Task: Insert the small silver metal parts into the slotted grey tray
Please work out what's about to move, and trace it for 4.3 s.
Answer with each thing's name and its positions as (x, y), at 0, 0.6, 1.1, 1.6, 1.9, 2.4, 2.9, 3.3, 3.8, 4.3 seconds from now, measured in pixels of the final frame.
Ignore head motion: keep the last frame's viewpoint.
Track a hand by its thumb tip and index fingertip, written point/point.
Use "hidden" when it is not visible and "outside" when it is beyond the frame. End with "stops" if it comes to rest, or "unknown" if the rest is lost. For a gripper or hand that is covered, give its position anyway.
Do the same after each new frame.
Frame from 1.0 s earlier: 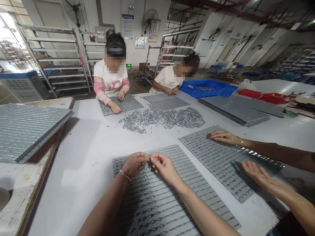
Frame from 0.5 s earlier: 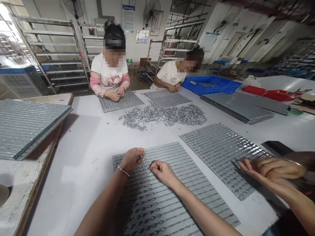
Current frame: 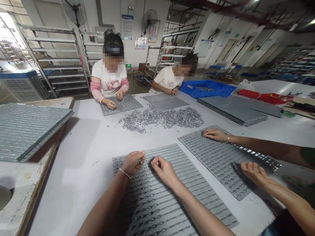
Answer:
handful of small silver metal parts: (139, 161) (142, 163) (138, 160) (143, 163) (145, 166) (140, 159) (139, 160) (146, 167) (140, 160) (140, 160)
left hand: (147, 151)/(143, 158) (148, 154)/(145, 156) (143, 154)/(142, 153) (151, 158)/(148, 157) (154, 161)/(150, 161) (145, 153)/(142, 152) (146, 149)/(143, 155) (156, 161)/(152, 161) (146, 152)/(144, 151) (147, 151)/(145, 153)
right hand: (152, 163)/(153, 166) (152, 160)/(153, 164) (154, 173)/(153, 177) (154, 161)/(154, 164) (153, 159)/(153, 163) (153, 175)/(154, 177) (154, 174)/(155, 176) (156, 161)/(155, 161) (154, 173)/(157, 176) (155, 178)/(156, 179)

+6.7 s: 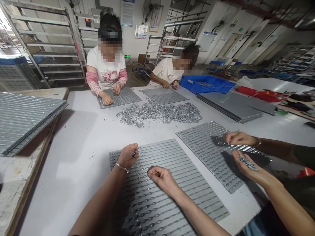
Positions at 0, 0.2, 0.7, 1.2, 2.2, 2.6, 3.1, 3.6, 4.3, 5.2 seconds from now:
handful of small silver metal parts: (133, 153) (133, 154) (133, 153) (133, 154) (149, 201) (136, 191) (135, 199) (140, 205) (138, 200) (155, 220)
left hand: (138, 144)/(136, 146) (139, 144)/(136, 146) (138, 144)/(135, 145) (138, 145)/(135, 146) (157, 187)/(150, 190) (140, 179)/(136, 178) (140, 184)/(136, 187) (145, 188)/(140, 192) (141, 186)/(139, 186) (164, 203)/(162, 213)
right hand: (150, 175)/(150, 178) (151, 176)/(151, 179) (153, 169)/(154, 173) (152, 169)/(153, 174) (156, 185)/(154, 188) (163, 179)/(160, 179) (151, 177)/(150, 177) (152, 178)/(153, 182) (154, 181)/(155, 187) (162, 201)/(163, 209)

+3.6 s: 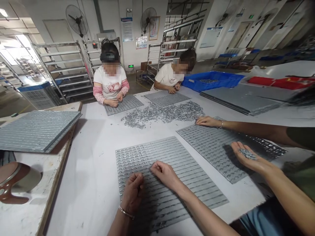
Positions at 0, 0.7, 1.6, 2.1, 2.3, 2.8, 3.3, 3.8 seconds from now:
handful of small silver metal parts: (139, 187) (139, 185) (151, 198) (137, 184) (137, 184) (141, 187) (149, 191) (146, 190)
left hand: (143, 174)/(141, 179) (140, 173)/(140, 175) (158, 185)/(158, 194) (137, 171)/(138, 173) (136, 170)/(137, 176) (144, 175)/(145, 174) (152, 179)/(150, 185) (149, 178)/(149, 181)
right hand: (151, 169)/(153, 173) (154, 173)/(156, 178) (158, 185)/(160, 192) (161, 178)/(160, 180) (159, 176)/(158, 181) (156, 174)/(156, 173) (152, 181)/(153, 186) (160, 178)/(162, 185)

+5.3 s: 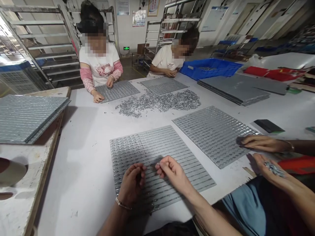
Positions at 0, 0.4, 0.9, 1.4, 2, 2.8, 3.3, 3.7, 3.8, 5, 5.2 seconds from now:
handful of small silver metal parts: (138, 177) (131, 172) (135, 175) (144, 183) (145, 182) (137, 175) (139, 180) (144, 185) (145, 186) (137, 178) (138, 179)
left hand: (144, 168)/(144, 170) (132, 160)/(132, 162) (138, 164)/(137, 165) (147, 169)/(145, 174) (145, 168)/(147, 172) (139, 165)/(139, 165) (144, 168)/(142, 170) (149, 172)/(148, 179) (150, 173)/(149, 180) (142, 165)/(139, 170) (142, 166)/(140, 171)
right hand: (157, 164)/(158, 170) (157, 167)/(159, 171) (154, 171)/(153, 171) (154, 174)/(154, 176) (156, 169)/(156, 172) (156, 171)/(158, 175) (154, 170)/(155, 174) (152, 174)/(151, 177) (152, 174)/(152, 176) (157, 174)/(158, 176) (157, 173)/(157, 177)

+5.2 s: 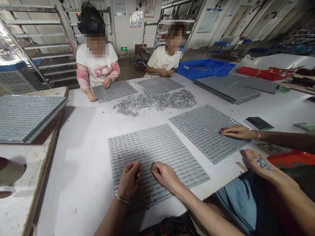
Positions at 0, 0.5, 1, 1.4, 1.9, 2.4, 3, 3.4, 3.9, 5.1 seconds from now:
handful of small silver metal parts: (136, 174) (145, 181) (138, 174) (144, 175) (152, 185) (136, 175) (138, 176) (139, 177) (139, 177) (137, 179)
left hand: (140, 162)/(138, 167) (150, 170)/(149, 175) (140, 165)/(139, 163) (142, 164)/(148, 164) (148, 166)/(159, 170) (139, 163)/(138, 162) (142, 165)/(141, 166) (143, 166)/(142, 165) (144, 166)/(143, 166) (143, 164)/(141, 170)
right hand: (154, 170)/(154, 174) (152, 170)/(153, 175) (157, 177)/(158, 183) (159, 169)/(158, 173) (154, 179)/(152, 183) (159, 179)/(160, 182) (158, 182)/(158, 187) (158, 183)/(159, 186) (158, 182)/(159, 182) (161, 189)/(161, 193)

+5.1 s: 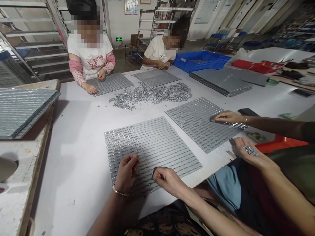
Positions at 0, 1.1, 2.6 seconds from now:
handful of small silver metal parts: (133, 170) (134, 170) (144, 179)
left hand: (139, 156)/(137, 161) (138, 156)/(136, 160) (154, 169)/(150, 171)
right hand: (157, 178)/(157, 182) (154, 171)/(156, 176) (153, 168)/(153, 171)

